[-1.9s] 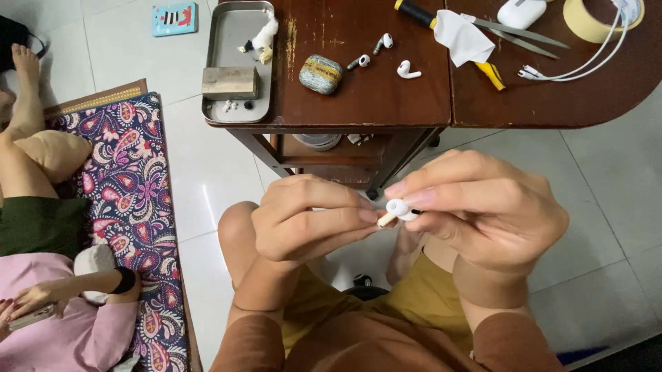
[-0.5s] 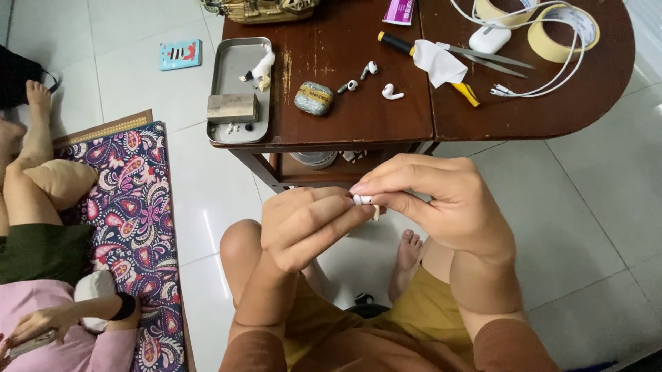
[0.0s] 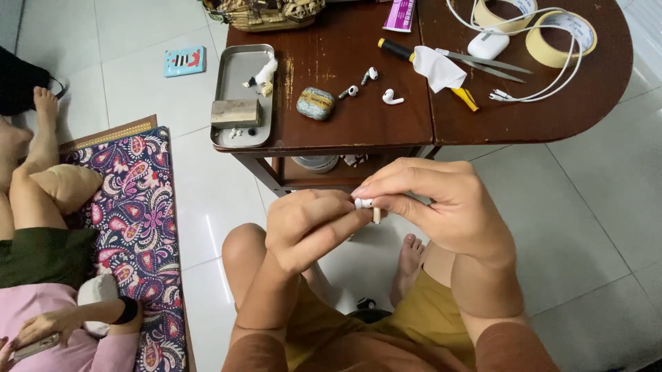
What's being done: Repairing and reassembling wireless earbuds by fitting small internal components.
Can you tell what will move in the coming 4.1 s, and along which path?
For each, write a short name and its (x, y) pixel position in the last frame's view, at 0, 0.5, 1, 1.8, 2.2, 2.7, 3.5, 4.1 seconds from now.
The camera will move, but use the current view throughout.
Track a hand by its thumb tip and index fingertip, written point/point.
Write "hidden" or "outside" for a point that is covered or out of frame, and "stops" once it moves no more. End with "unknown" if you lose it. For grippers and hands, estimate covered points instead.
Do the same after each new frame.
white earbud with taped stem: (369, 207) (372, 215) (374, 224) (388, 220) (386, 221) (378, 223) (370, 210) (364, 206)
left hand: (352, 216)/(363, 208) (369, 219)/(366, 223) (363, 225)/(369, 232) (358, 231)/(358, 225) (360, 229)/(357, 225) (356, 221)/(364, 226) (349, 214)/(359, 206) (345, 207)/(353, 204)
right hand: (371, 203)/(362, 195) (372, 212)/(363, 202) (377, 223)/(367, 210) (392, 232)/(398, 207) (389, 237)/(397, 207) (388, 232)/(391, 221) (373, 222)/(380, 211) (369, 215)/(373, 208)

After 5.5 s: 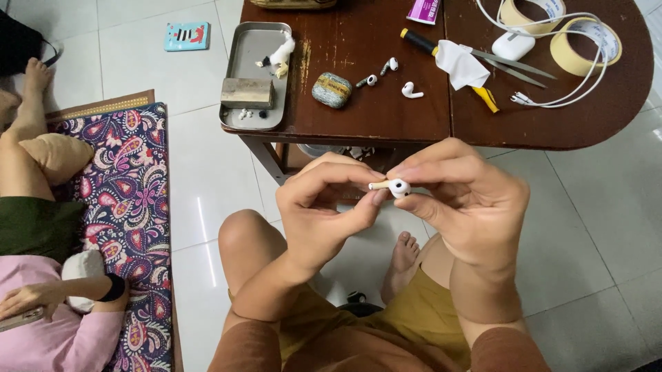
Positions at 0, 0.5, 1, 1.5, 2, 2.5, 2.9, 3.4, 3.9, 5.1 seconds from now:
white earbud with taped stem: (392, 187) (385, 183) (380, 191) (384, 186) (375, 195) (379, 214) (389, 232) (398, 194) (384, 198) (395, 213)
left hand: (385, 190)/(376, 181) (377, 188)/(367, 178) (374, 191)/(364, 182) (376, 188)/(366, 179) (370, 193)/(360, 183) (371, 207)/(367, 200) (383, 235)/(367, 210) (402, 220)/(393, 203) (381, 205)/(385, 200) (390, 217)/(393, 213)
right hand: (395, 199)/(406, 174) (387, 196)/(400, 173) (382, 202)/(395, 179) (387, 199)/(401, 175) (374, 204)/(392, 192) (389, 227)/(403, 225) (404, 259)/(425, 259) (410, 195)/(397, 180) (389, 199)/(378, 187) (401, 208)/(384, 199)

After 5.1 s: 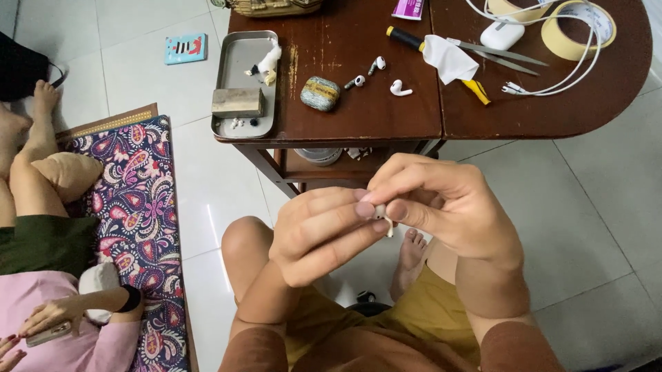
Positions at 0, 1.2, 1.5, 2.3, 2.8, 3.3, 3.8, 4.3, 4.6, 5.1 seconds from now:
white earbud with taped stem: (384, 216) (391, 219) (381, 212) (400, 209) (406, 212) (404, 224) (399, 229) (402, 235) (404, 224) (404, 231)
left hand: (379, 220)/(380, 216) (392, 235)/(384, 233) (385, 229)/(367, 207) (384, 221)/(375, 204) (391, 228)/(379, 209) (389, 243)/(381, 223) (381, 249)/(381, 238) (379, 241)/(384, 239) (381, 239)/(378, 226) (377, 243)/(387, 226)
right hand: (389, 210)/(372, 202) (397, 222)/(390, 206) (396, 212)/(388, 195) (419, 201)/(409, 193) (425, 199)/(412, 196) (407, 216)/(406, 212) (401, 223)/(397, 219) (408, 232)/(401, 228) (419, 232)/(412, 215) (414, 244)/(411, 223)

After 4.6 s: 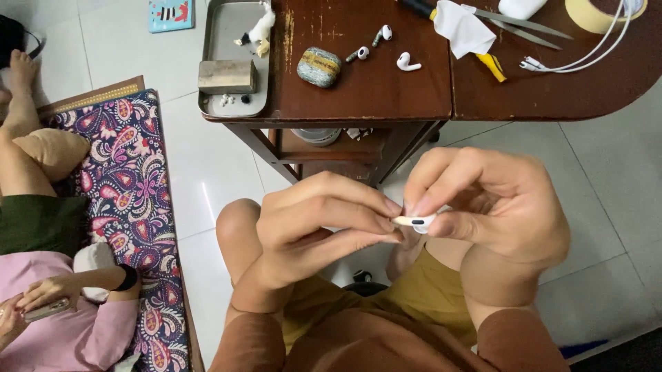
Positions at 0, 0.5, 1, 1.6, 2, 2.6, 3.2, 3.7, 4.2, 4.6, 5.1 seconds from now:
white earbud with taped stem: (416, 222) (416, 231) (400, 229) (397, 234) (399, 234) (391, 226) (387, 198) (384, 165) (390, 151) stops
left hand: (390, 239)/(387, 225) (386, 244)/(398, 226) (364, 229)/(383, 222) (365, 231)/(380, 228) (365, 231)/(383, 229) (362, 230)/(375, 221) (368, 192)/(374, 193) (367, 163)/(369, 163) (370, 152)/(377, 151) (366, 147)/(375, 140) (373, 153)/(376, 137)
right hand: (431, 231)/(424, 210) (427, 245)/(423, 221) (408, 234)/(408, 223) (408, 237)/(407, 225) (407, 239)/(408, 227) (398, 231)/(399, 220) (389, 205)/(398, 198) (392, 170)/(396, 160) (396, 158)/(400, 151) (396, 152)/(401, 141) (390, 152)/(392, 134)

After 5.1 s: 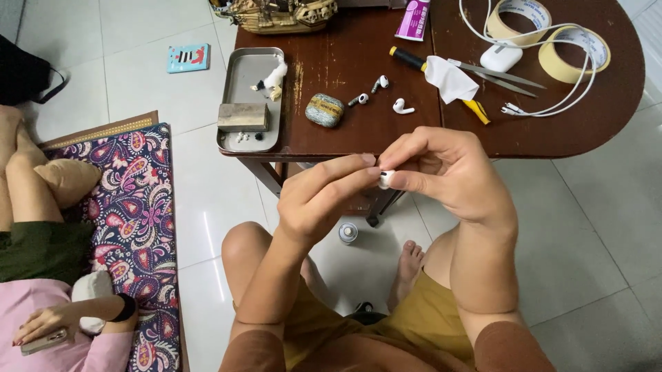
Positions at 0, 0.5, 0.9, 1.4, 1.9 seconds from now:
white earbud with taped stem: (385, 178) (380, 189) (374, 192) (378, 158) (369, 154)
left hand: (371, 183)/(374, 169) (370, 189)/(373, 187) (366, 186)/(362, 180) (366, 161)/(366, 152) (365, 160)/(362, 148)
right hand: (387, 182)/(389, 166) (385, 191)/(388, 175) (379, 193)/(378, 172) (384, 166)/(390, 141) (369, 161)/(376, 146)

